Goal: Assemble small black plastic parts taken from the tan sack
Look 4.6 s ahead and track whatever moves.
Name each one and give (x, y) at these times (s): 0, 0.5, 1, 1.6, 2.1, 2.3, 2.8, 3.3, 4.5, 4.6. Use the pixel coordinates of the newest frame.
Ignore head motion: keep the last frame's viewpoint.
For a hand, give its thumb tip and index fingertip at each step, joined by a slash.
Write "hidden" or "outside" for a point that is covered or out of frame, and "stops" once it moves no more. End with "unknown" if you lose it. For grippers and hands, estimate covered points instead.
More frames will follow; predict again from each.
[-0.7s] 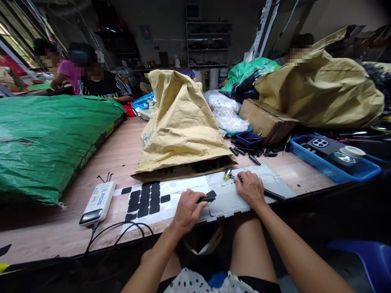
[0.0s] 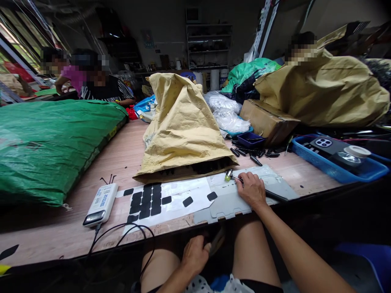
small mallet with yellow head and black handle: (255, 187) (255, 187) (256, 186) (256, 186) (256, 186) (255, 188) (244, 197) (231, 209) (259, 191) (260, 191)
left hand: (208, 246)/(209, 243) (204, 167)/(204, 166) unknown
right hand: (238, 179)/(240, 179) (238, 179)/(240, 179) (238, 179)/(240, 179) (238, 179)/(240, 179) (238, 179)/(240, 179) (238, 180)/(240, 179) (231, 184)/(228, 181) (217, 198)/(208, 191) (242, 182)/(240, 179) (242, 182)/(241, 179)

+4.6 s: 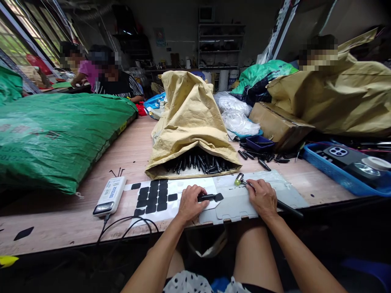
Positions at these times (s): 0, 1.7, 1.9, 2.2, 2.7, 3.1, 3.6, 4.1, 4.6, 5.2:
small mallet with yellow head and black handle: (268, 196) (269, 197) (269, 197) (269, 197) (269, 196) (269, 196) (269, 197) (244, 209) (244, 209) (271, 196)
black plastic barrel part: hidden hidden hidden hidden hidden (191, 176) (205, 192) stops
right hand: (249, 185)/(248, 182) (248, 185)/(248, 183) (248, 185)/(248, 183) (248, 185)/(248, 183) (248, 185)/(248, 182) (248, 185)/(248, 182) (249, 185)/(248, 183) (224, 194)/(219, 188) (225, 197)/(218, 189) (250, 184)/(247, 180)

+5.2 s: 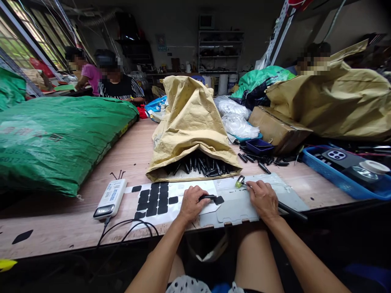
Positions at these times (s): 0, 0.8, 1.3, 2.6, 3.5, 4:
right hand: (250, 186)/(247, 183) (215, 197)/(213, 198) (213, 200)/(215, 199) stops

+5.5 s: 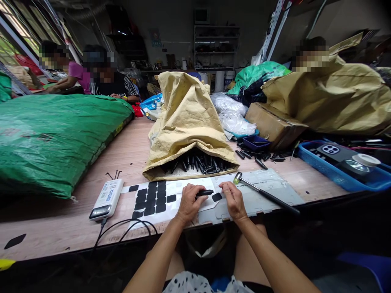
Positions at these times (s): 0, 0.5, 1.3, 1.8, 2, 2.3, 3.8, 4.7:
small mallet with yellow head and black handle: (266, 195) (266, 195) (266, 195) (266, 195) (266, 195) (266, 195) (246, 210) (269, 194)
black plastic barrel part: (204, 193) (210, 241) hidden hidden hidden hidden hidden hidden
black plastic barrel part: hidden hidden hidden hidden (189, 173) (206, 192) stops
left hand: (205, 196)/(206, 192) (210, 246)/(211, 243) (203, 191)/(203, 194) (185, 168)/(182, 169) (191, 175)/(190, 173) (205, 196)/(205, 191) stops
right hand: (224, 186)/(219, 189) (222, 185)/(218, 190) (220, 186)/(218, 191) (222, 185)/(218, 190) (222, 185)/(218, 190) (230, 182)/(229, 182) (229, 194)/(224, 187) (247, 179)/(249, 176)

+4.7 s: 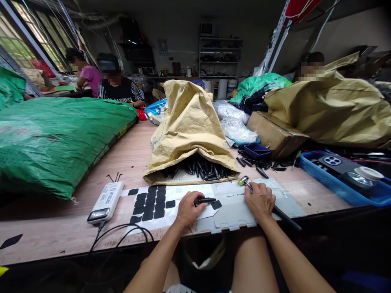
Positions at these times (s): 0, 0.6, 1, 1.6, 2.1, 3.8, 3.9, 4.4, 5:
black plastic barrel part: (206, 200) (197, 199) (195, 197) (195, 196) (196, 199) hidden hidden hidden hidden
black plastic barrel part: hidden hidden hidden hidden hidden hidden hidden (178, 173) (202, 201)
left hand: (204, 204)/(204, 198) (201, 201)/(195, 201) (201, 196)/(198, 195) (202, 198)/(198, 198) (202, 202)/(197, 203) unknown

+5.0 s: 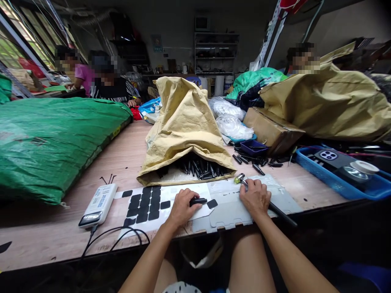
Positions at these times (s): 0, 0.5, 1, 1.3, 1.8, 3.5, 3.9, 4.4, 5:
small mallet with yellow head and black handle: (266, 202) (267, 203) (234, 221) (229, 221) (247, 217) (266, 199) stops
black plastic barrel part: (197, 201) (198, 202) (196, 202) (195, 202) (197, 201) (202, 244) hidden hidden hidden
left hand: (200, 204)/(199, 200) (199, 205)/(199, 200) (200, 205)/(200, 201) (199, 205)/(200, 202) (199, 205)/(200, 201) (206, 248)/(207, 255) (212, 259)/(213, 256) (186, 163)/(182, 167) (195, 196)/(195, 192)
right hand: (244, 185)/(247, 183) (247, 185)/(248, 183) (214, 204)/(209, 196) (211, 206)/(204, 198) (227, 197)/(223, 189) (244, 185)/(245, 182) stops

